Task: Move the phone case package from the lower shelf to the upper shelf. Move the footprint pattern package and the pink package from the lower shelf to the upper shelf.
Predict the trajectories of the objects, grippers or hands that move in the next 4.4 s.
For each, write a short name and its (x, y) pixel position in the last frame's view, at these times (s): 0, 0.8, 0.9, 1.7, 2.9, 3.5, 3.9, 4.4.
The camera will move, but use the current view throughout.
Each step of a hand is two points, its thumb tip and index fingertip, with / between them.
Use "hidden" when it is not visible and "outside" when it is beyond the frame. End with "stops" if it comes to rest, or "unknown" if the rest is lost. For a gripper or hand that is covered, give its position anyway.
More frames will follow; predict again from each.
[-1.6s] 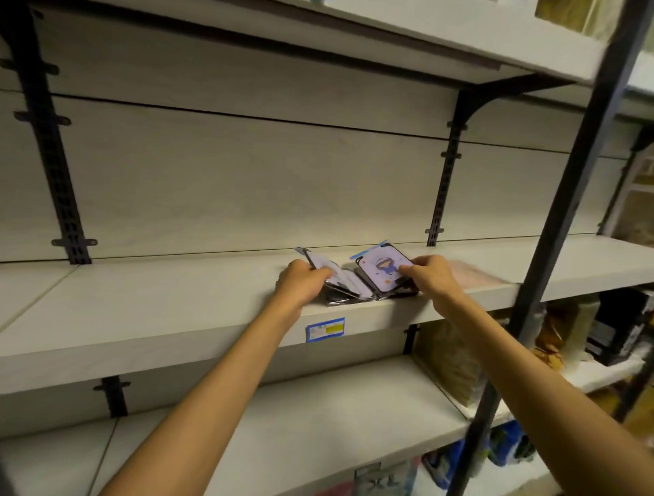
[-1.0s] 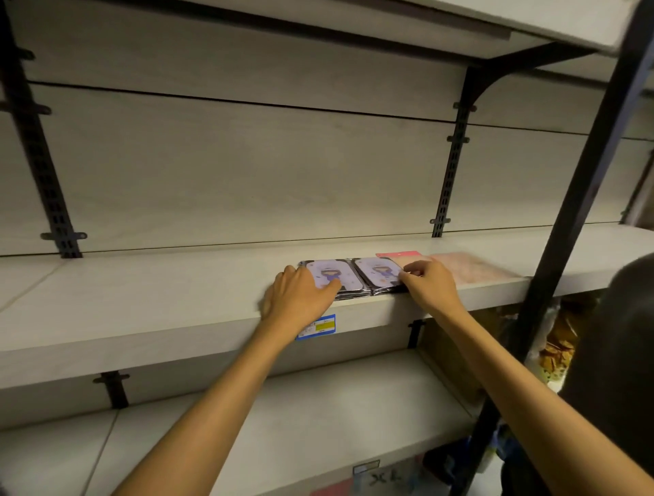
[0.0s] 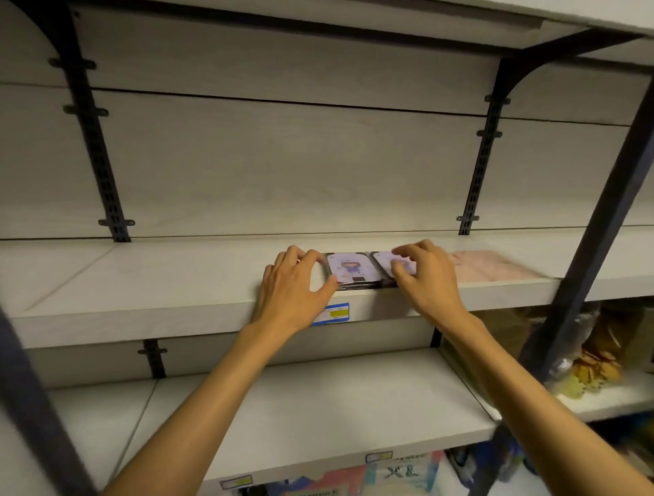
left hand: (333, 273)/(324, 261) outside outside outside outside outside outside outside
right hand: (396, 259)/(394, 252) outside outside outside outside outside outside outside

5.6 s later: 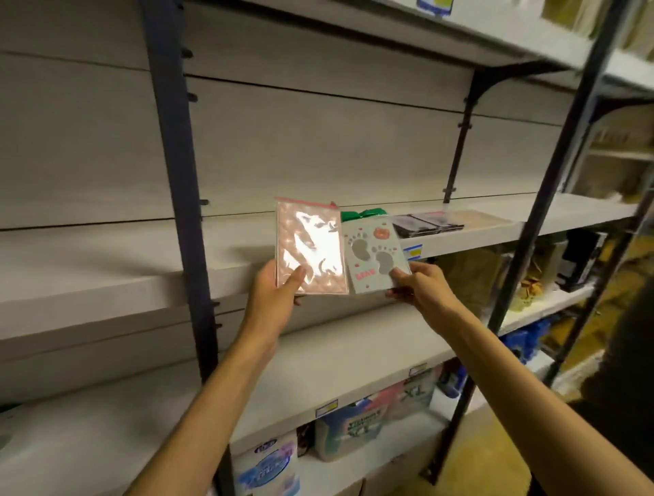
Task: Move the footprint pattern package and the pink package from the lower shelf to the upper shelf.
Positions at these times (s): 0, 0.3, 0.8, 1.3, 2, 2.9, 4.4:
pink quilted package: (311, 248) (316, 207) (334, 189) (348, 194) (405, 184) (458, 216) (460, 213)
green footprint package with love lettering: (374, 252) (378, 218) (379, 222) (377, 229) (384, 229) stops
left hand: (301, 267)/(304, 257) (309, 221)/(311, 215) (326, 202)/(329, 196) (340, 204)/(342, 200) (402, 187)/(397, 197) (385, 207)/(379, 211) (367, 222)/(362, 218)
right hand: (392, 271)/(385, 273) (395, 227)/(392, 229) (396, 220)/(397, 220) (394, 232)/(389, 237) (429, 192)/(423, 196) (482, 214)/(480, 220) (461, 204)/(459, 203)

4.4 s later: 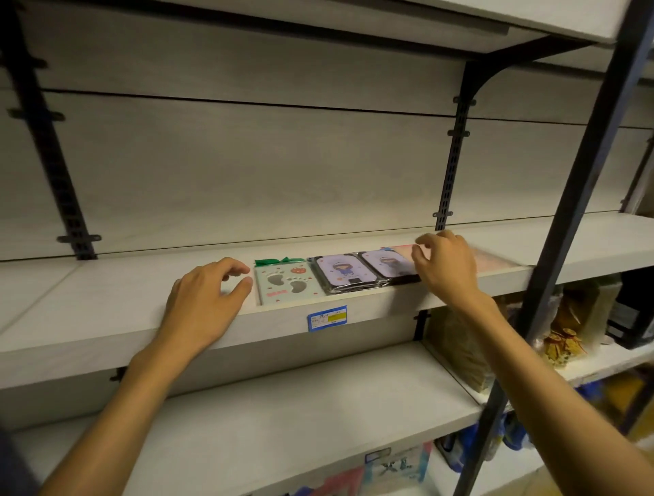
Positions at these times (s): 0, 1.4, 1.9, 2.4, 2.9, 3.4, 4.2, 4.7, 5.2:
green footprint package with orange label: hidden outside outside outside outside outside outside (30, 455) (187, 268)
green footprint package with orange paw and hearts: hidden outside outside outside outside outside outside outside (219, 267)
left hand: (247, 277)/(247, 270) outside outside outside outside outside outside outside (143, 299)/(150, 284)
right hand: (419, 244)/(420, 241) outside outside outside outside outside outside outside (226, 294)/(238, 280)

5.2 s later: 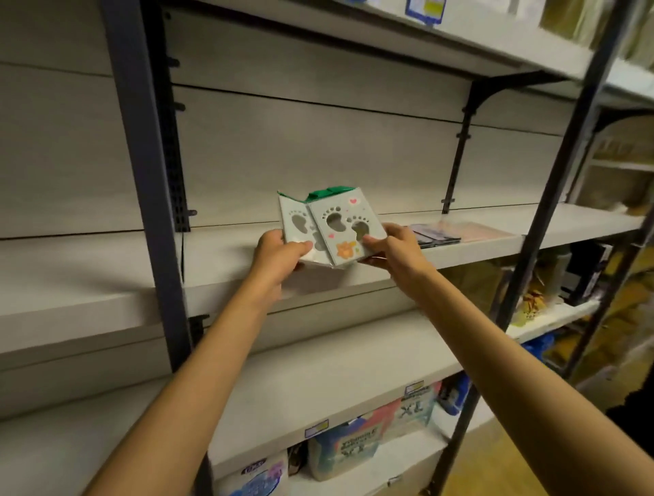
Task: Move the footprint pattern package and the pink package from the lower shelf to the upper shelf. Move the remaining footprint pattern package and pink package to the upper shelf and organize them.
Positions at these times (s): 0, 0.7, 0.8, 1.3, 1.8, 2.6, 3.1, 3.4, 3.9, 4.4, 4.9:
green footprint package with orange label: (304, 231) (314, 248) (316, 249) (321, 250) (315, 247) stops
green footprint package with orange paw and hearts: (346, 226) (357, 241) stops
left hand: (309, 245)/(310, 235) (323, 246)/(296, 245) (321, 249)/(297, 240) (327, 250)/(320, 243) (334, 253)/(326, 243) (112, 407)/(121, 379) outside outside outside outside outside
right hand: (364, 241)/(364, 234) (379, 237)/(391, 237) (379, 244)/(389, 238) (384, 244)/(382, 243) (369, 246)/(359, 239) (157, 397)/(148, 384) outside outside outside outside outside

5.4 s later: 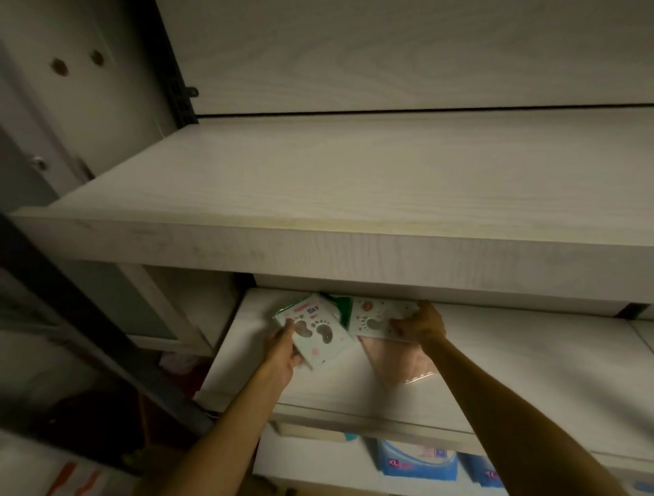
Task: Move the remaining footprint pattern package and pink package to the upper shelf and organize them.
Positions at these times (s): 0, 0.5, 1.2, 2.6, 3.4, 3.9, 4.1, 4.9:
green footprint package with Happy Day lettering: (315, 331) (338, 341) (598, 493) outside outside outside outside hidden
green footprint package with love lettering: (380, 318) (408, 345) outside hidden outside outside outside hidden
left hand: (296, 322)/(302, 325) (341, 356)/(335, 338) outside/(581, 485) unknown
right hand: (387, 324)/(411, 310) (436, 353)/(434, 356) outside unknown

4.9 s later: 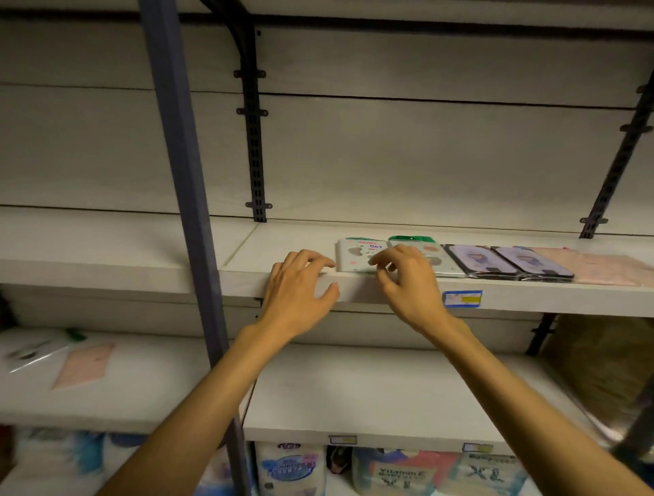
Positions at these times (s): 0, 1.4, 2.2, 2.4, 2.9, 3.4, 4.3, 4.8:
green footprint package with orange paw and hearts: (36, 350) (36, 350) (36, 350) (37, 346) (45, 353) (37, 349) (119, 397) (235, 348)
pink quilted package: (84, 365) (84, 365) (81, 365) (85, 362) (92, 367) (86, 369) (160, 427) (281, 366)
left hand: (335, 283)/(333, 266) outside outside (10, 361)/(4, 345) (20, 370)/(9, 354) (8, 356)/(19, 353) (68, 437)/(92, 413) (193, 387)/(208, 364)
right hand: (380, 269)/(372, 264) (36, 374)/(45, 365) (49, 386)/(94, 370) (50, 377)/(101, 366) (54, 381)/(111, 370) (71, 373)/(90, 373) (133, 466)/(147, 452) (265, 415)/(272, 398)

